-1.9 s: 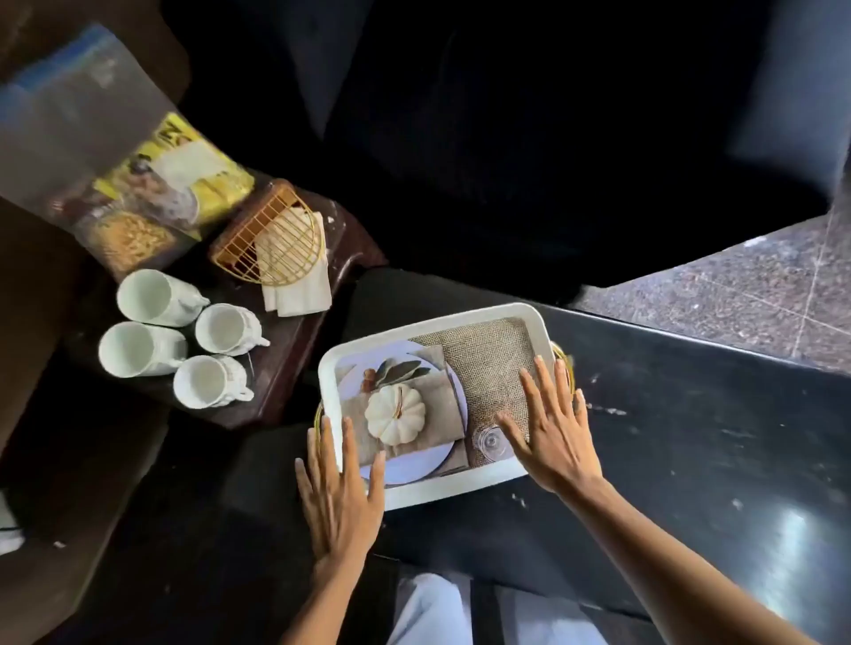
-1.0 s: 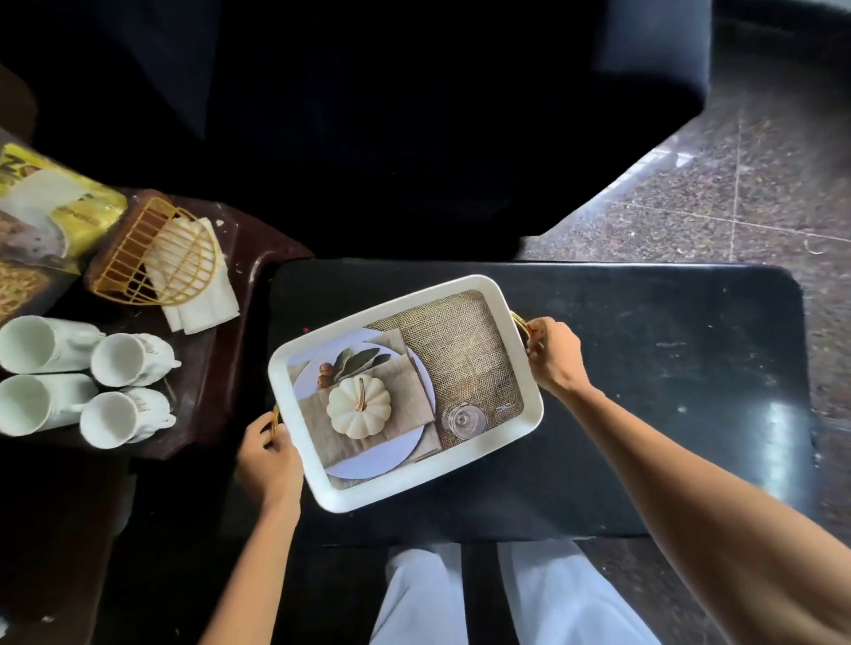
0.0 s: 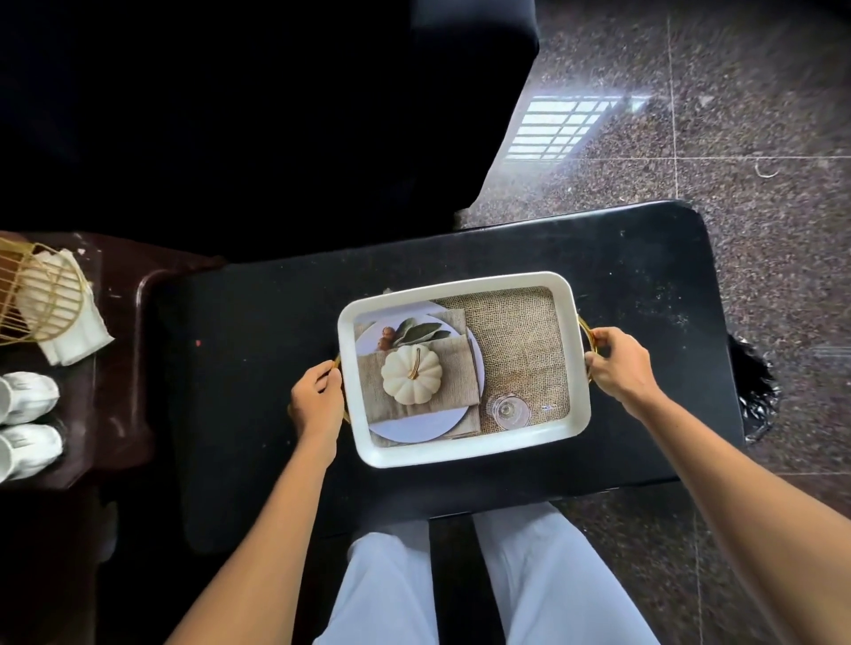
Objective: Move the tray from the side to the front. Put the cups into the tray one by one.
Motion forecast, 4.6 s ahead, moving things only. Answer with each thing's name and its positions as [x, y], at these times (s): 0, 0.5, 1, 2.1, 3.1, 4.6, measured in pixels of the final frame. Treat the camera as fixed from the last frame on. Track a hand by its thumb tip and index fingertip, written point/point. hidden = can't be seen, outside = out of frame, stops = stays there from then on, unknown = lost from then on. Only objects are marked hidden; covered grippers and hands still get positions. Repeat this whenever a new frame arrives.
white printed tray with gold handles: [463, 370] [471, 366] [483, 360] stops
small white cup: [23, 452] [23, 452] [23, 452] [23, 452] [129, 487] [385, 438]
left hand: [331, 373]/[328, 361] [300, 391]/[306, 377] [125, 496]/[154, 467] outside [80, 493]/[105, 475] [350, 438]/[367, 429]
right hand: [587, 354]/[589, 341] [587, 371]/[587, 361] [438, 425]/[451, 392] [33, 473]/[38, 448] [170, 485]/[167, 481] [422, 443]/[423, 423]

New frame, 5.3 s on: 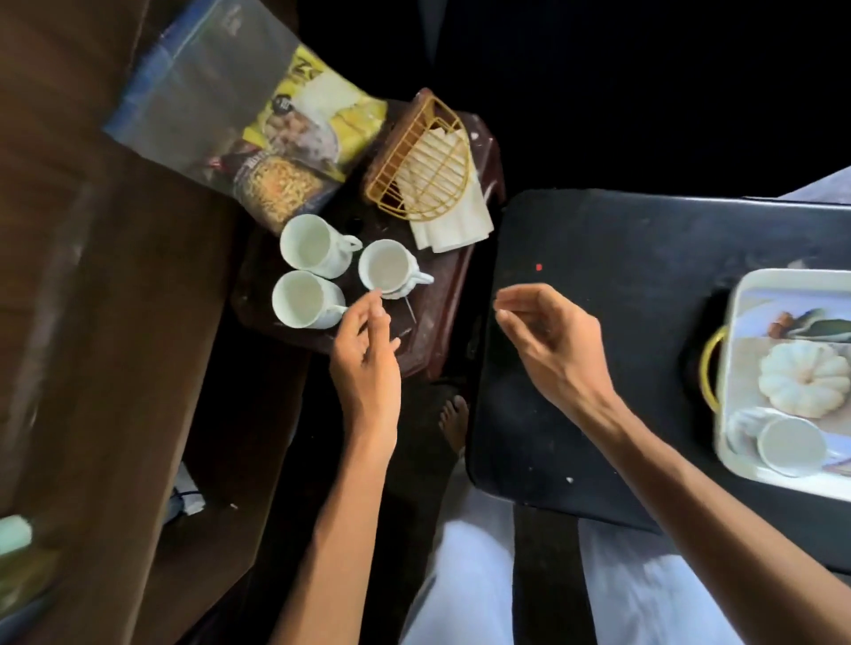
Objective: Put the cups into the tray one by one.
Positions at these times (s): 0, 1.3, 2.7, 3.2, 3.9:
small white cup: [388, 267] [738, 349] [779, 377] [787, 378] [787, 378]
left hand: [374, 305]/[379, 289] [690, 324]/[719, 332] [728, 357]/[730, 362] [387, 333]/[409, 318] [247, 306]/[272, 290]
right hand: [503, 313]/[500, 301] [788, 375]/[793, 362] [844, 395]/[840, 370] [609, 328]/[603, 306] [345, 320]/[341, 306]

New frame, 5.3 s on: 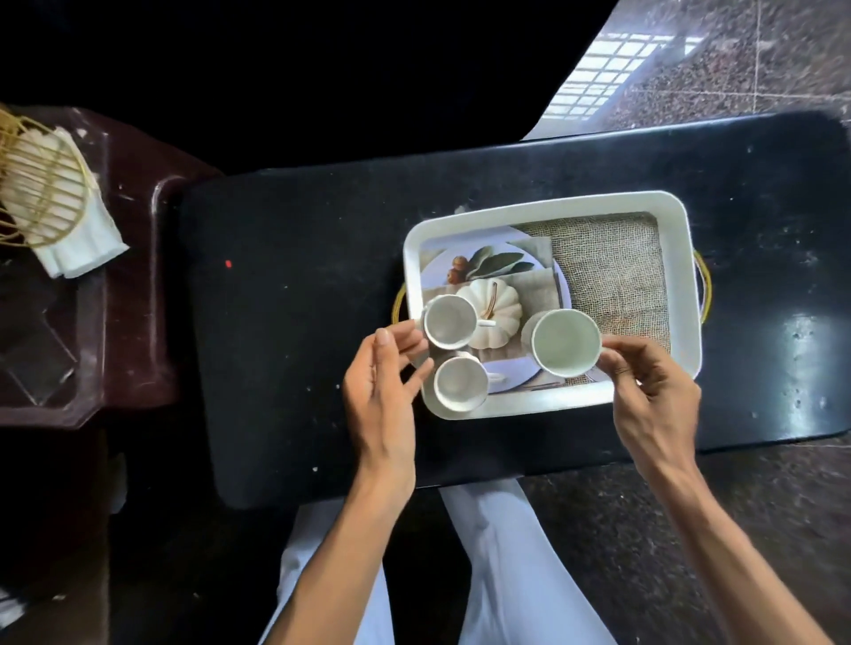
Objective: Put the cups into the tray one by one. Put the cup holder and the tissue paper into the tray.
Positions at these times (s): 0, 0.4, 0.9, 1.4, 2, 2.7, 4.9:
tall white mug: [564, 342] [543, 366] [543, 370] [535, 365] stops
left hand: [382, 332]/[416, 327] [401, 335]/[430, 330] [367, 348]/[396, 338] [86, 386]/[132, 358] outside outside [19, 331]/[54, 307]
right hand: [601, 351]/[598, 342] [581, 373]/[575, 365] [585, 372]/[579, 358] [281, 355]/[282, 335] outside outside/[2, 320] [356, 265]/[345, 249]

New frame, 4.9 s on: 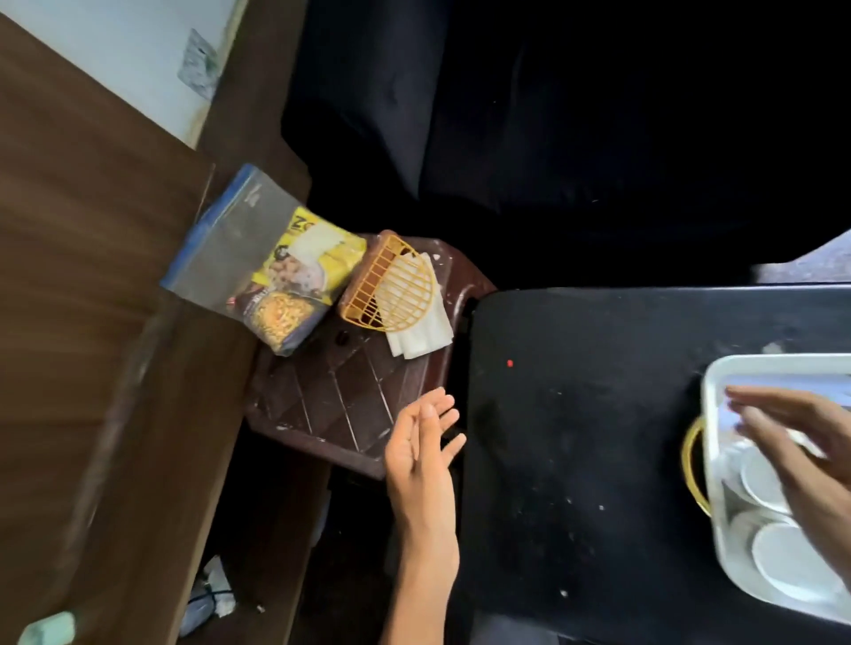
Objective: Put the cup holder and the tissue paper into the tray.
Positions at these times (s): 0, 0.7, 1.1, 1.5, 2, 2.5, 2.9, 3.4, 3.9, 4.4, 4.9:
gold wire holder with wooden base: [387, 283] [399, 278] [394, 274] [396, 323] [757, 468] outside outside outside hidden hidden hidden
left hand: [426, 409]/[446, 394] [418, 329]/[393, 267] [404, 314]/[382, 262] [402, 352]/[367, 296] [839, 540]/[774, 448] outside outside outside [459, 348]/[472, 339] [371, 336]/[382, 332] [380, 351]/[385, 344]
right hand: [746, 414]/[725, 394] [412, 320]/[427, 292] [424, 317]/[435, 289] [415, 322]/[424, 299] [816, 518]/[813, 473] outside outside outside [695, 373]/[688, 355] [439, 335]/[451, 320] [433, 347]/[437, 336]

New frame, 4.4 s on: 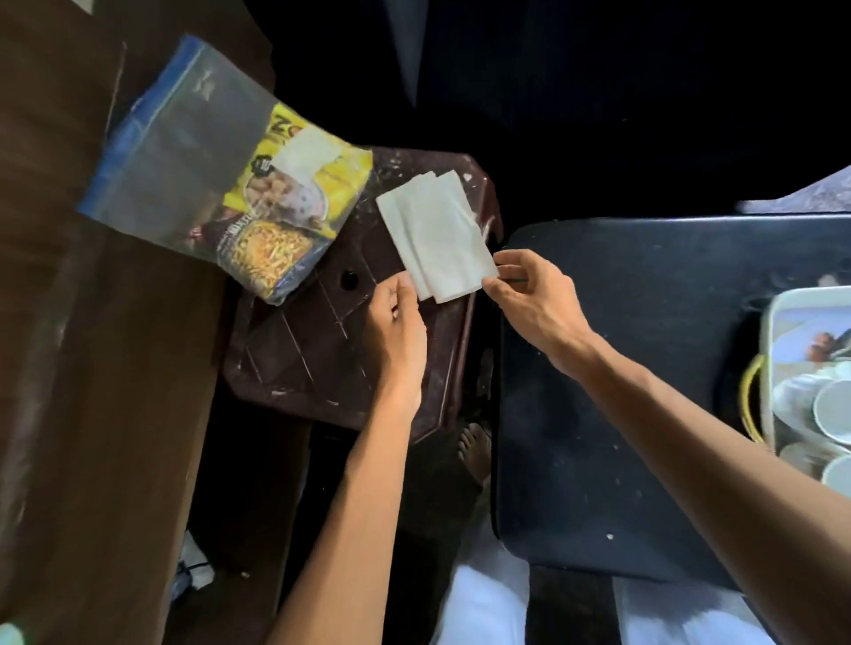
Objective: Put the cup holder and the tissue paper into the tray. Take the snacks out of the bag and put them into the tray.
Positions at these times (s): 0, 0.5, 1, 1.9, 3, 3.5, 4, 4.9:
white folded tissue papers: [436, 235] [443, 248] [563, 336] outside outside stops
clear zip bag of snacks: [223, 173] [223, 173] [223, 173] [223, 173] [223, 173] [223, 173] [223, 173] [648, 366]
left hand: [403, 276]/[415, 271] [412, 295]/[412, 286] [557, 328]/[537, 316] outside outside [449, 309]/[409, 260] [138, 211]/[114, 241] [584, 637]/[651, 548]
right hand: [487, 274]/[495, 256] [481, 288]/[482, 275] [632, 385]/[629, 366] outside outside [528, 340]/[554, 260] [303, 288]/[322, 205] [818, 427]/[730, 428]

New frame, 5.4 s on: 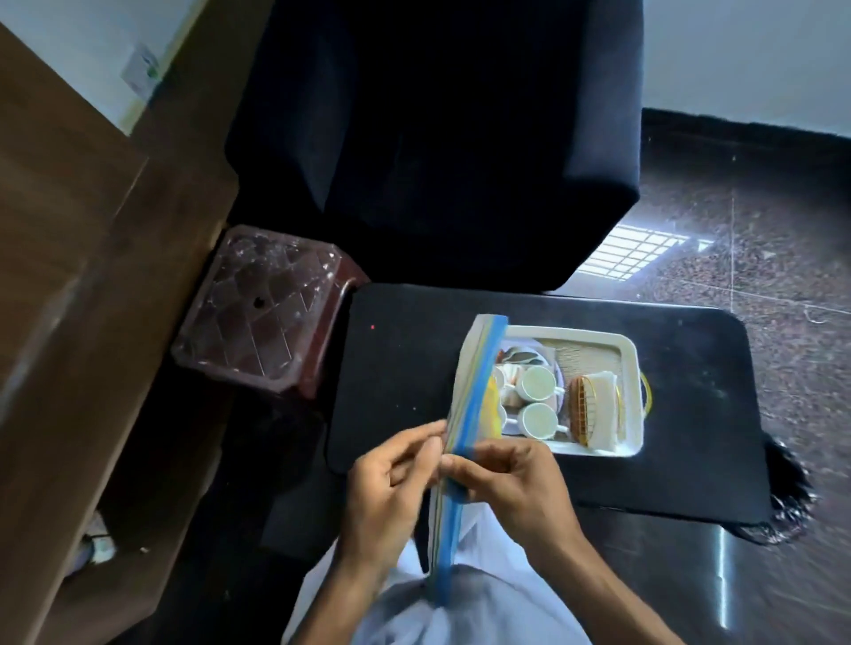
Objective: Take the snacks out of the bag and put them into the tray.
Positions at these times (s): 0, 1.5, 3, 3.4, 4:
clear zip bag of snacks: [465, 432] [612, 430] [610, 448] [559, 446] [624, 441]
green snack packet: hidden [680, 493] hidden outside [753, 423]
left hand: [440, 444]/[445, 429] [591, 421]/[601, 417] [651, 412]/[672, 399] [593, 398]/[635, 397] [729, 399]/[718, 374]
right hand: [440, 460]/[437, 461] [809, 472]/[788, 481] [649, 461]/[639, 464] outside [764, 422]/[758, 432]

